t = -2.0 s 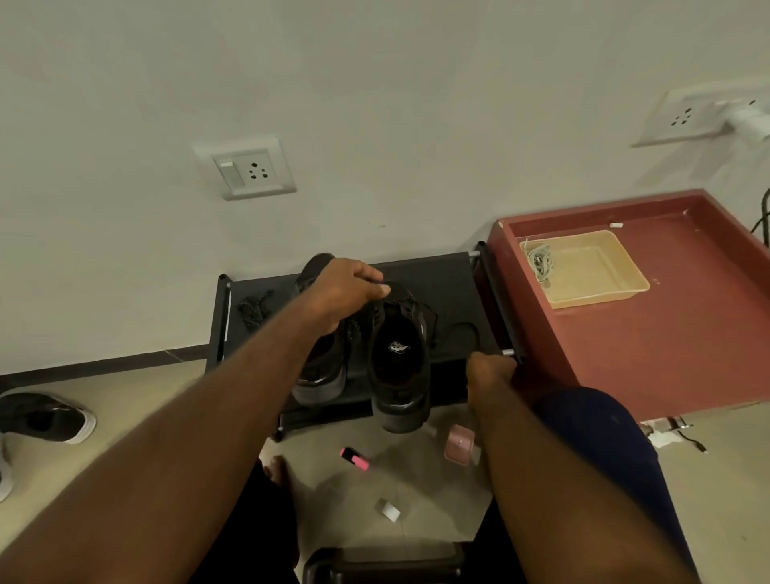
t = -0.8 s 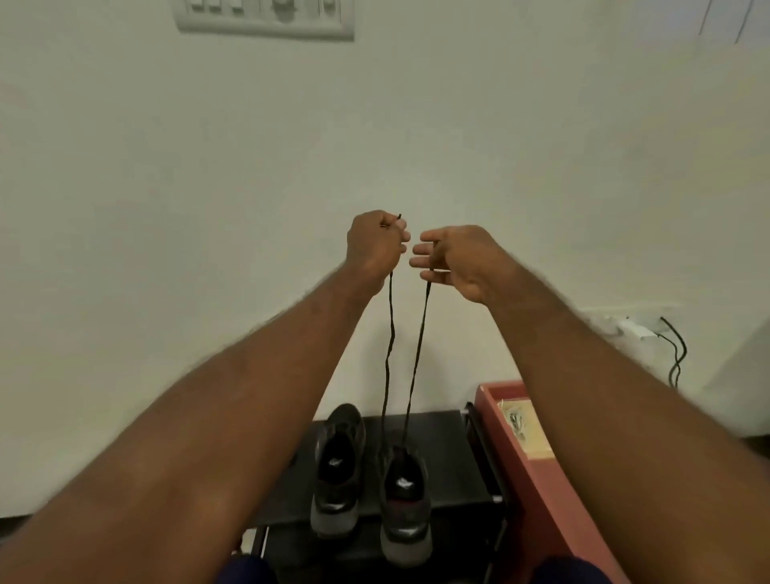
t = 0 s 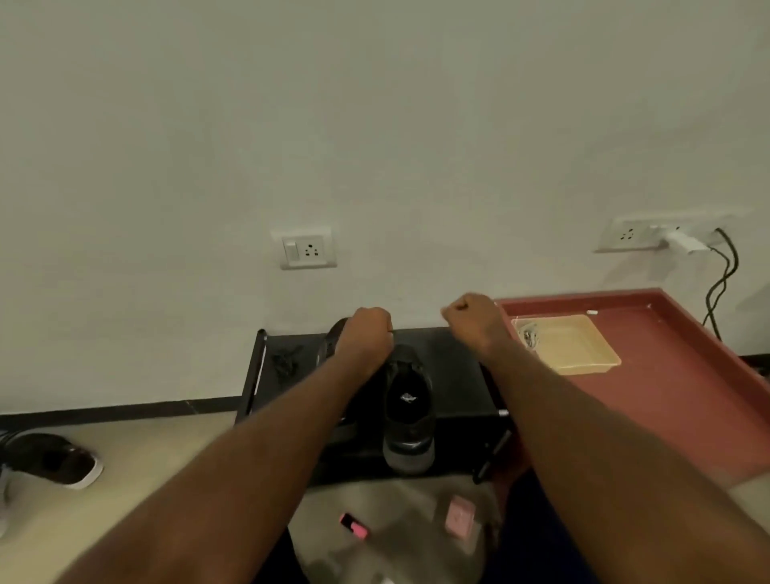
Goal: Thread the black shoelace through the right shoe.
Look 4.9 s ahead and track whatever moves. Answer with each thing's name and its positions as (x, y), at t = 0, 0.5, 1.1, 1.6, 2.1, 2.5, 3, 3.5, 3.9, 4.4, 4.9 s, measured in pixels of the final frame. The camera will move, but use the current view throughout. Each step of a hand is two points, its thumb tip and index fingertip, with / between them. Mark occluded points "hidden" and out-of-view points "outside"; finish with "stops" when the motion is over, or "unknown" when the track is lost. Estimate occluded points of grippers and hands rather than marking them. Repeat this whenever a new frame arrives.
black shoelace: (407, 361) (399, 360) (413, 362) (383, 294) (437, 183) (437, 167) (434, 175) (422, 210) (387, 309) (388, 348) (385, 347)
left hand: (386, 336)/(386, 342) (402, 383)/(404, 385) (402, 379)/(402, 379) (378, 176)/(386, 179) outside outside outside (425, 10)/(424, 27) (381, 221)/(381, 227) (346, 290)/(348, 293) (350, 298)/(351, 301)
right hand: (444, 315)/(445, 326) (404, 360)/(423, 367) (429, 351)/(431, 356) (465, 213)/(454, 223) outside outside outside (459, 25)/(447, 3) (439, 332)/(443, 339) (416, 363)/(421, 369) (420, 358)/(424, 362)

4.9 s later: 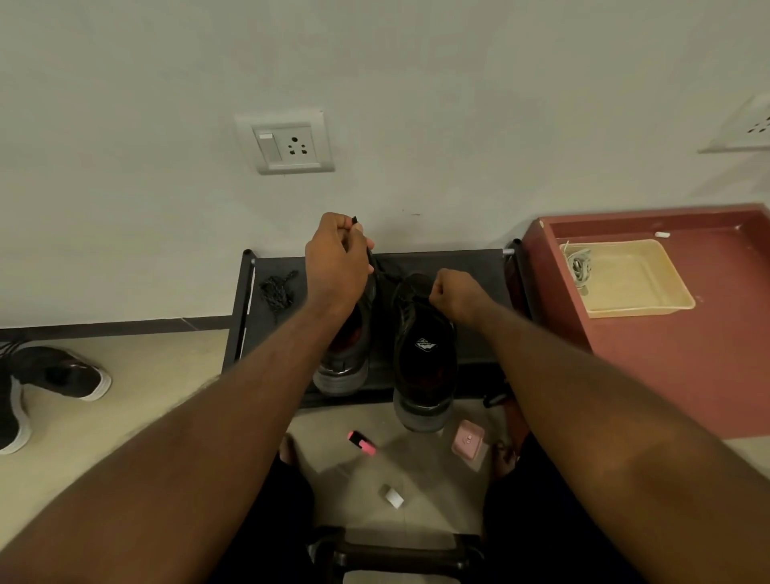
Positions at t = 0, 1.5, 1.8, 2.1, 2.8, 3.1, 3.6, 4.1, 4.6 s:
black sneaker with grey sole: (425, 353) (425, 353) (425, 353) (425, 353) (425, 353) (425, 353) (425, 353) (425, 353) (429, 335)
black shoelace: (399, 287) (503, 61) outside outside outside outside (516, 59) (537, 214) (429, 287)

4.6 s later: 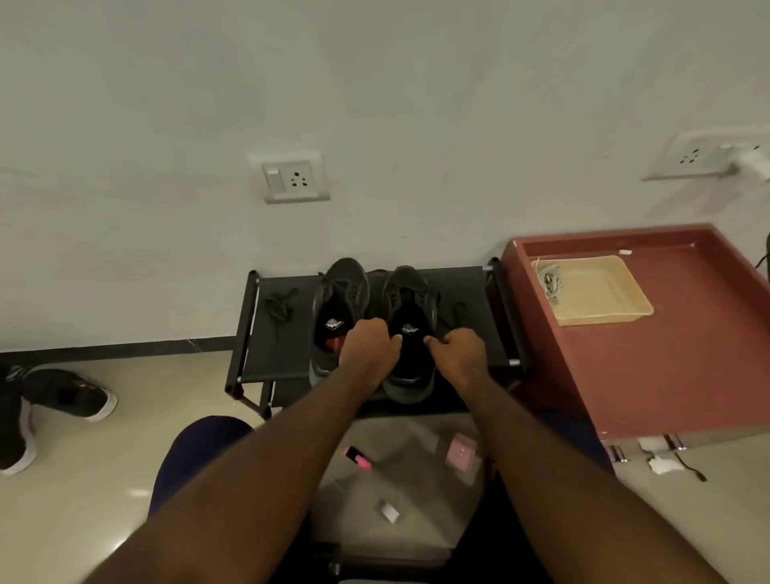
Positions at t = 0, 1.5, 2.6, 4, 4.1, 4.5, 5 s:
black sneaker with grey sole: (410, 334) (406, 387) (409, 389) (407, 398) (408, 397) (404, 396) (411, 398)
black shoelace: (411, 295) (407, 355) (417, 354) (409, 361) (411, 360) (410, 363) (422, 357)
left hand: (400, 334)/(384, 339) (414, 402)/(416, 394) (410, 422)/(412, 374) (400, 432)/(412, 385) (401, 430)/(413, 384) (401, 429)/(411, 384) (407, 422)/(417, 376)
right hand: (427, 337)/(445, 354) (430, 441)/(428, 450) (434, 350)/(434, 337) (429, 371)/(434, 351) (430, 370)/(433, 352) (429, 372)/(433, 355) (418, 369)/(430, 382)

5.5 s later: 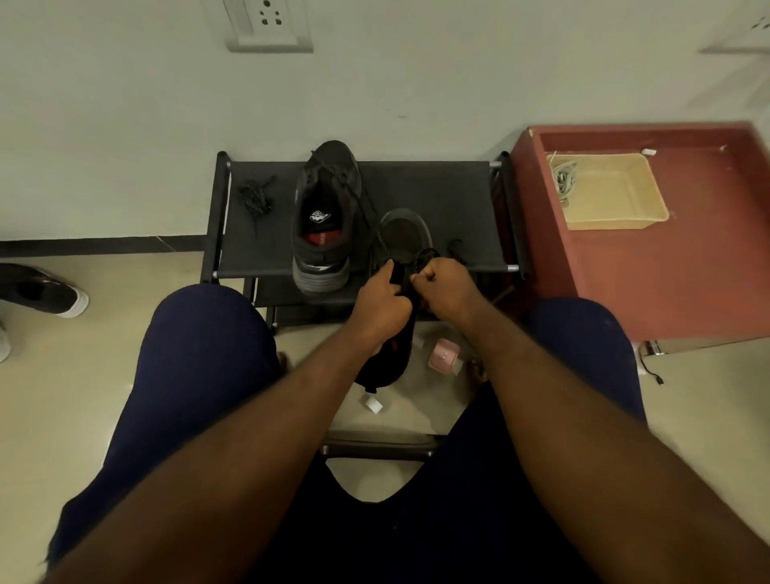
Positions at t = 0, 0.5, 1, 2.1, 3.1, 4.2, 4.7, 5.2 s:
black sneaker with grey sole: (404, 295) (405, 291) (414, 282) (411, 280) (411, 282) (411, 283) (407, 285) (422, 279)
black shoelace: (416, 259) (418, 244) (423, 242) (444, 215) (436, 237) (428, 246) (450, 255) (427, 231)
left hand: (402, 309)/(405, 268) (396, 257)/(394, 241) (408, 259)/(393, 222) (393, 232)/(386, 231) (403, 258)/(391, 233) (404, 261)/(390, 233) (399, 264)/(391, 231) (405, 244)/(403, 239)
right hand: (417, 278)/(426, 298) (426, 256)/(431, 271) (427, 250)/(433, 267) (479, 186)/(479, 192) (487, 196)/(489, 204) (437, 242)/(449, 264) (491, 182)/(486, 194) (436, 241)/(447, 254)

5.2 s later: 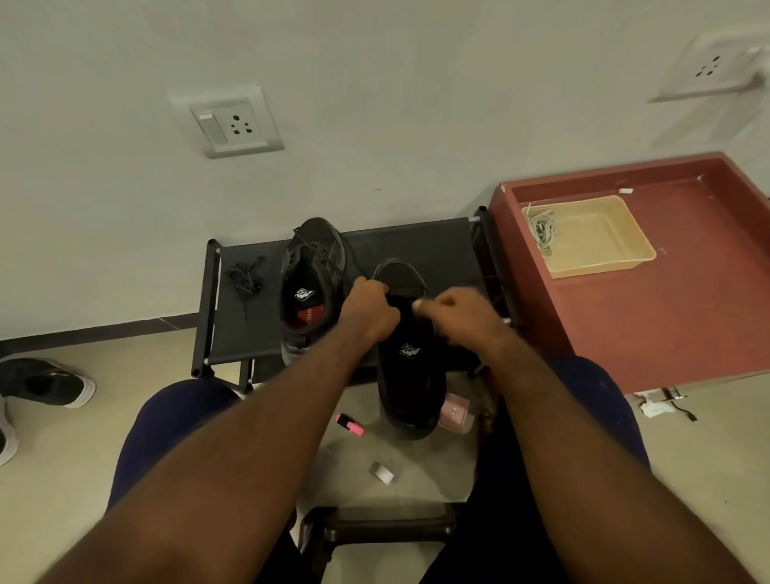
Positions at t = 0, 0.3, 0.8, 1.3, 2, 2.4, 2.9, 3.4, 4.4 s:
black sneaker with grey sole: (409, 349) (412, 347) (404, 336) (409, 330) (405, 326) (405, 326) (405, 326) (405, 326) (390, 357)
black shoelace: (407, 301) (395, 297) (385, 291) (378, 276) (400, 253) (394, 244) (390, 251) (400, 272) (396, 299)
left hand: (389, 314)/(387, 307) (388, 289)/(383, 301) (379, 275)/(357, 289) (355, 239)/(339, 248) (384, 236)/(387, 208) (372, 226)/(377, 208) (311, 208)/(317, 198) (356, 211)/(338, 188) (364, 357)/(367, 311)
right hand: (416, 311)/(430, 322) (421, 335)/(429, 310) (428, 311)/(425, 289) (436, 309)/(435, 290) (425, 278)/(422, 285) (395, 280)/(390, 284) (470, 267)/(467, 253) (454, 291)/(452, 291) (416, 287)/(415, 294)

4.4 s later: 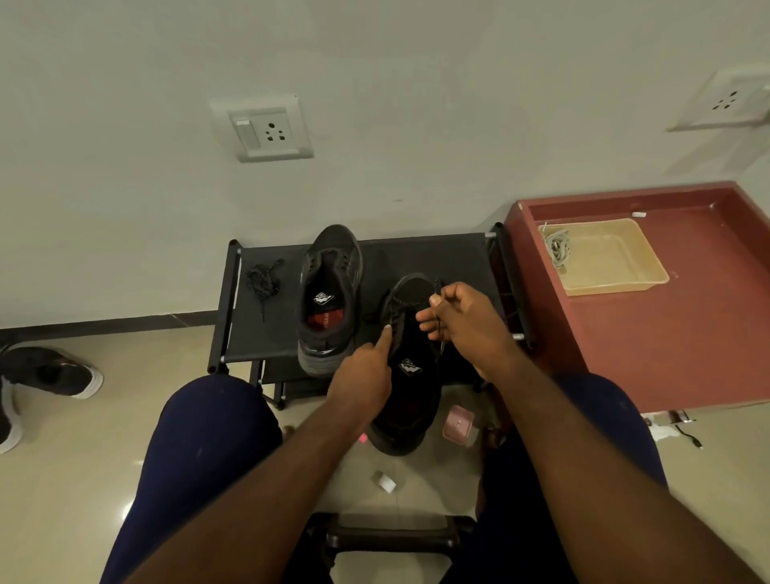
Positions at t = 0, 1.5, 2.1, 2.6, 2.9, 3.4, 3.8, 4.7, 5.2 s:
black sneaker with grey sole: (409, 364) (403, 372) (404, 368) (421, 346) stops
black shoelace: (415, 307) (391, 323) (393, 318) (414, 289) (409, 291) (405, 289) (406, 289) (404, 292) (393, 290)
left hand: (381, 362)/(385, 318) (384, 387)/(381, 336) (380, 376)/(377, 332) (404, 340)/(402, 322) (407, 305)/(399, 326) (391, 303)/(392, 311) (380, 274)/(389, 278) (388, 246)/(391, 270) (381, 247)/(356, 291)
right hand: (437, 296)/(435, 303) (401, 331)/(405, 317) (404, 324)/(398, 327) (436, 368)/(437, 333) (439, 359)/(440, 330) (426, 356)/(432, 329) (427, 351)/(431, 328) (434, 346)/(431, 331) (436, 344)/(433, 331)

